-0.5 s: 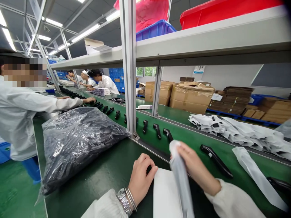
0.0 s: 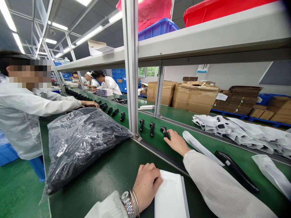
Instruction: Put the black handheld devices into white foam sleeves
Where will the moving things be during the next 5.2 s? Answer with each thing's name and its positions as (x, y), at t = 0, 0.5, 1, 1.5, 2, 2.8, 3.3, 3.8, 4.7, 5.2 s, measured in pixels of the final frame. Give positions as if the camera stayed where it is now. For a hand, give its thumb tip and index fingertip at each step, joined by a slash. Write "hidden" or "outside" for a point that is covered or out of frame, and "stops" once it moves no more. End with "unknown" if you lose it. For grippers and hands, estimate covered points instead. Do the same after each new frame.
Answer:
black handheld device: (165, 133) (176, 148) hidden hidden hidden hidden hidden hidden hidden hidden
black handheld device: (152, 129) (152, 129) (152, 129) (152, 129) (173, 144) (167, 180) (178, 173) (183, 162) (195, 170) hidden
white foam sleeve: (171, 195) (171, 202) (165, 205) (201, 181) (229, 161) stops
white foam sleeve: hidden hidden hidden (171, 207) (171, 207) (171, 207) (171, 207) (168, 192) (186, 211) (237, 176)
left hand: (160, 177)/(158, 184) (164, 176)/(163, 183) (158, 168)/(158, 176) (158, 167)/(159, 174) (155, 165)/(155, 159) (162, 173)/(164, 169) (163, 172)/(162, 163) (161, 179)/(155, 187) (176, 188)/(173, 192) (160, 170)/(157, 172)
right hand: (166, 138)/(167, 133) (173, 151)/(178, 136) (160, 183)/(156, 187) (173, 135)/(175, 133) (179, 148)/(181, 154) (172, 171)/(174, 183) (178, 161)/(177, 178) (183, 156)/(183, 152) (183, 162)/(182, 149) (214, 143)/(211, 151)

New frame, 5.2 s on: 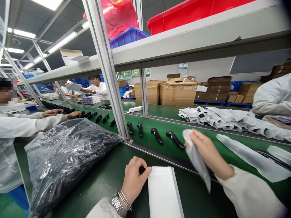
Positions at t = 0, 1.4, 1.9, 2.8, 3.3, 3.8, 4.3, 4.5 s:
black handheld device: (175, 139) (164, 153) (156, 162) hidden hidden hidden hidden hidden
black handheld device: (140, 130) (140, 130) (140, 130) (171, 136) (162, 152) hidden hidden hidden
black handheld device: hidden hidden (146, 132) (146, 132) (146, 132) (146, 132) (146, 132) (158, 134)
white foam sleeve: (196, 157) (261, 155) (261, 155) (261, 155) (261, 155) (261, 155) hidden hidden
white foam sleeve: (164, 193) (158, 193) (161, 193) (244, 154) stops
white foam sleeve: hidden hidden hidden (165, 190) (165, 193) (162, 188) (217, 150) (217, 150)
left hand: (150, 167)/(147, 170) (159, 184)/(157, 182) (155, 174)/(154, 178) (154, 173)/(153, 183) (154, 175)/(154, 179) (148, 165)/(148, 171) (153, 178)/(153, 182) (153, 173)/(151, 182)
right hand: (190, 134)/(189, 141) (163, 151)/(170, 137) (158, 163)/(156, 156) (172, 142)/(173, 134) (160, 153)/(166, 133) (154, 163)/(154, 169) (167, 138)/(167, 136) (161, 137)/(162, 131)

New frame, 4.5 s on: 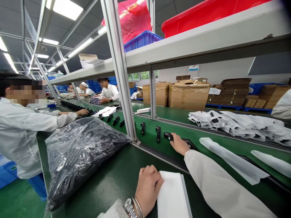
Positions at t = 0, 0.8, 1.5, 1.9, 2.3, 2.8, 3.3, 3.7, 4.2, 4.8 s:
black handheld device: (143, 128) (143, 128) (143, 128) (155, 132) (158, 158) (159, 159) (164, 158) (168, 159) hidden hidden
black handheld device: hidden hidden hidden hidden (137, 130) (137, 130) (137, 130) (137, 130) (137, 130) (163, 134)
white foam sleeve: (173, 195) (171, 202) (250, 167) stops
white foam sleeve: hidden hidden (171, 192) (171, 192) (172, 201) (172, 202) (174, 204) (173, 205) (169, 196) (231, 166)
left hand: (162, 177)/(160, 187) (161, 174)/(162, 181) (160, 187)/(159, 188) (158, 180)/(157, 187) (162, 180)/(162, 187) (163, 176)/(164, 185) (165, 178)/(165, 185) (166, 179)/(166, 185) (156, 167)/(157, 172) (161, 176)/(159, 186)
right hand: (170, 140)/(171, 134) (164, 184)/(161, 187) (165, 138)/(164, 134) (160, 134)/(162, 129) (170, 158)/(178, 138) (172, 157)/(178, 143) (173, 153)/(179, 140) (173, 155)/(179, 139) (164, 166)/(164, 173) (162, 138)/(165, 133)

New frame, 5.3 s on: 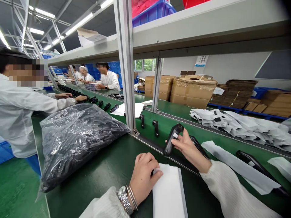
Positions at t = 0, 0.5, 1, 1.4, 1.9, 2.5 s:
black handheld device: (156, 127) (156, 127) (167, 133) (156, 124) (170, 149) hidden
white foam sleeve: (168, 193) (164, 199) (212, 147) stops
white foam sleeve: hidden hidden (169, 193) (167, 185) (169, 192) (157, 192)
left hand: (159, 171)/(159, 173) (156, 161)/(156, 165) (156, 172)/(156, 178) (154, 170)/(160, 172) (162, 173)/(161, 175) (155, 162)/(155, 168)
right hand: (171, 138)/(177, 126) (156, 176)/(154, 184) (167, 130)/(167, 127) (155, 126)/(157, 123) (169, 152)/(176, 133) (158, 183)/(157, 192)

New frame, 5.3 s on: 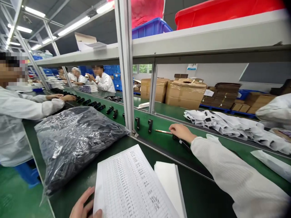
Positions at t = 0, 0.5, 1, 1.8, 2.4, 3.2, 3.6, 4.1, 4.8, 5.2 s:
printed paper form: hidden (140, 205) (140, 206) (130, 203) stops
white and brown pen: (165, 132) (169, 138) (161, 178) (147, 204) (139, 205) (166, 176) (152, 170) (152, 175) stops
right hand: (171, 130)/(170, 131) (166, 135)/(164, 128) (156, 169)/(149, 186) (138, 189)/outside (146, 197)/(145, 171) (146, 178)/(147, 184) (133, 177)/(134, 180) (135, 181)/(137, 186) stops

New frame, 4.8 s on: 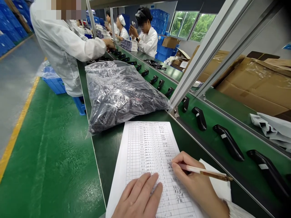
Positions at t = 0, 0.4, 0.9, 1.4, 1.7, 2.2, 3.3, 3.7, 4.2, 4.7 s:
left hand: (164, 216)/(163, 186) outside/(162, 186) outside/(162, 187) outside/(162, 187) outside/(161, 186) (165, 217)/(162, 187) (165, 216)/(163, 188) (164, 217)/(163, 188) (163, 216)/(163, 188) (162, 212)/(162, 187)

